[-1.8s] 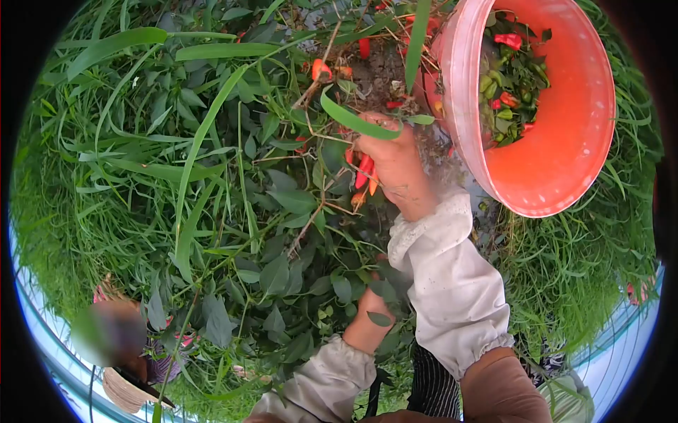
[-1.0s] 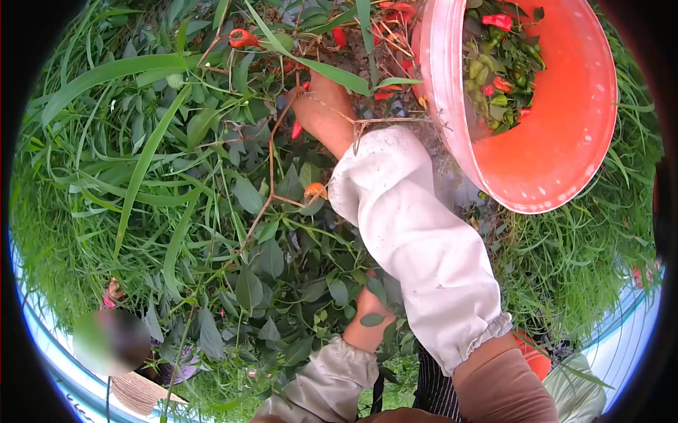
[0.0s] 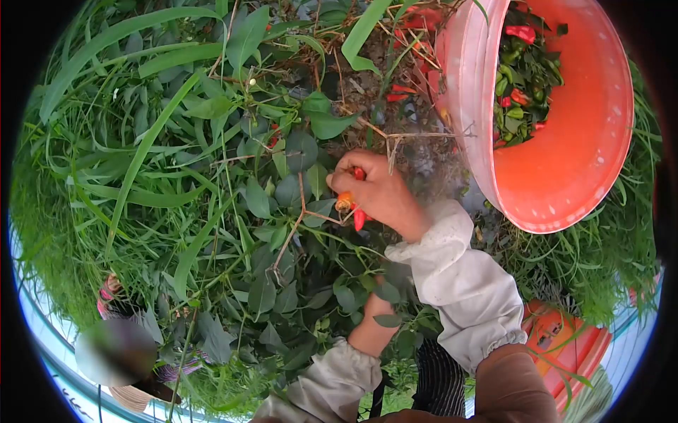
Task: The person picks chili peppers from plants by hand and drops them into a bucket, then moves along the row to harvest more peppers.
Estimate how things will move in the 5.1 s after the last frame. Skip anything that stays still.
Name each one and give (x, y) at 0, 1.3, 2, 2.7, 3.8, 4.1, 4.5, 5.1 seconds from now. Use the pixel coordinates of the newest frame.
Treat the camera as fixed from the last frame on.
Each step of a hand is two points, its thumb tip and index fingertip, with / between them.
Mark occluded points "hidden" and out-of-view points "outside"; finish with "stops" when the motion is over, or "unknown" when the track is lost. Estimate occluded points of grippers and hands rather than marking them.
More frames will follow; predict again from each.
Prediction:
orange plastic bucket with pale rim: (535, 111) (535, 97) (541, 76) (535, 76) (540, 78) (543, 77) stops
left hand: (381, 266)/(397, 262) (371, 263)/(381, 260) (356, 385)/(330, 354) (322, 320)/(295, 303) (286, 348)/(248, 323) (191, 310)/(166, 284) (248, 15)/outside (246, 204)/(234, 176)
right hand: (334, 166)/(343, 171) (433, 64)/outside (426, 71)/(429, 34) (419, 75)/(429, 42) (421, 73)/(429, 38) (420, 69)/(425, 35) (428, 73)/(434, 43) (424, 73)/(428, 45)

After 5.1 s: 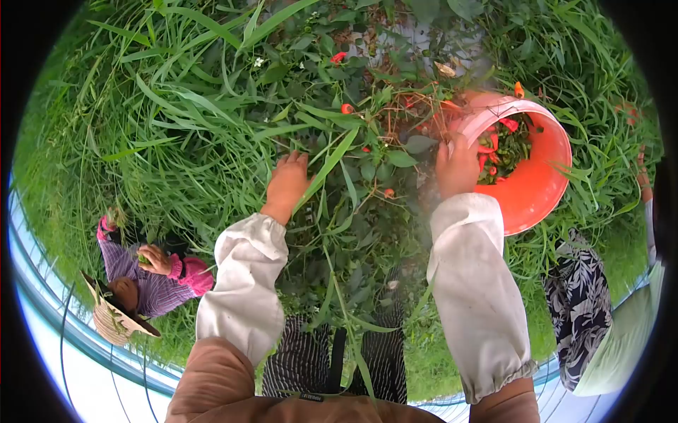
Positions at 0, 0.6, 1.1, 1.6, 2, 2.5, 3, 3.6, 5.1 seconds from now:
orange plastic bucket with pale rim: (509, 162) (511, 162) (512, 162) (510, 162) (508, 164) (512, 175) stops
small red chili pepper: (339, 57) hidden hidden (294, 129) (260, 268) (310, 411) hidden hidden hidden
left hand: (308, 175)/(304, 153) (338, 87)/(335, 73) (294, 89)/(289, 81) (284, 104)/(290, 98) (256, 257)/(251, 238) (304, 390)/(295, 364) outside (242, 364)/(244, 355) (241, 364)/(242, 353)
right hand: (443, 145)/(451, 133) (446, 147)/(452, 136) (446, 145)/(453, 133) (447, 146)/(453, 135) (444, 146)/(453, 133) (394, 414)/(394, 402) outside unknown

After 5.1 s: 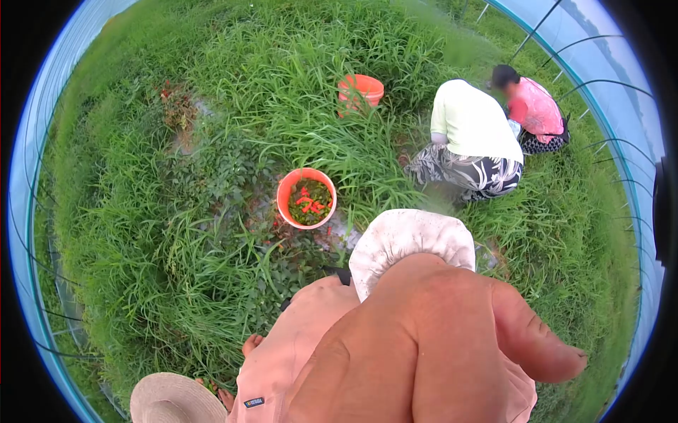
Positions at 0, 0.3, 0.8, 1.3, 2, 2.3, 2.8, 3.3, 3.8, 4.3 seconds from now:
left hand: (250, 333)/(252, 332) (253, 336)/(255, 335) (255, 335)/(257, 334) (258, 336)/(261, 335) (254, 348)/(257, 347) (239, 343)/(242, 342) (229, 330)/(231, 328) (233, 326)/(235, 325) (220, 330)/(222, 328) (188, 293)/(189, 295)
right hand: (361, 313)/(318, 342) (360, 358)/(321, 389) (287, 336)/(266, 370) (238, 389)/outside (211, 220)/(210, 216) (264, 236)/(265, 230) (368, 263)/(371, 264) (311, 238)/(314, 239) (319, 205)/(321, 206) (327, 172)/(327, 174)

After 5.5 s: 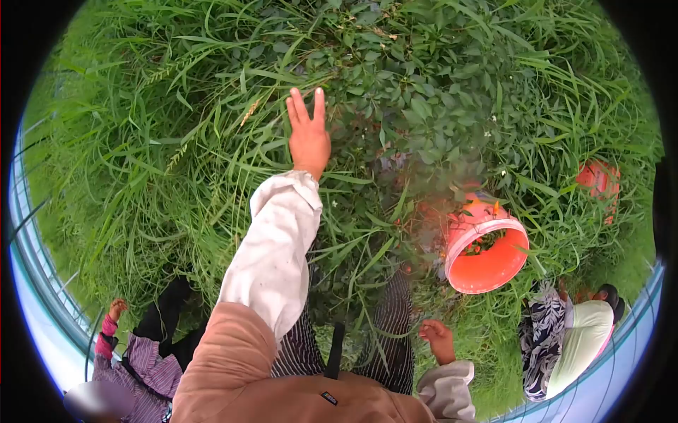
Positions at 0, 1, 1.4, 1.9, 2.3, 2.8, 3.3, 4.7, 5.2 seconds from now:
left hand: (324, 131)/(318, 90) (245, 140)/(235, 124) (353, 225)/(351, 203) (340, 202)/(332, 198) (342, 204)/(342, 198) (372, 227)/(374, 204) (373, 241)/(374, 227) (362, 223)/(358, 207) (345, 208)/(336, 193)
right hand: (427, 328)/(424, 324) (372, 169)/(379, 157) (341, 214)/(346, 199) (359, 214)/(353, 204) (452, 163)/(454, 164) (449, 161)/(452, 159) (474, 186)/(470, 182) (484, 227)/(490, 220) (388, 172)/(392, 168)

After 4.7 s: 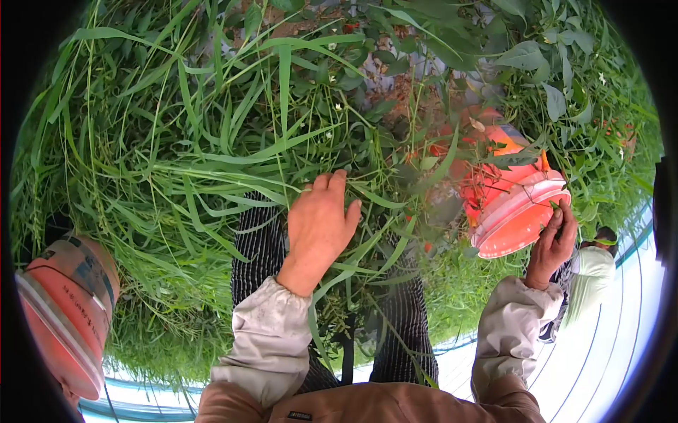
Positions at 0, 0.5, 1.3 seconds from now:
left hand: (354, 204)/(339, 172) (315, 181)/(292, 153) (278, 154)/(270, 151)
right hand: (559, 211)/(564, 199) (392, 100)/(397, 90) (305, 130)/(288, 119)

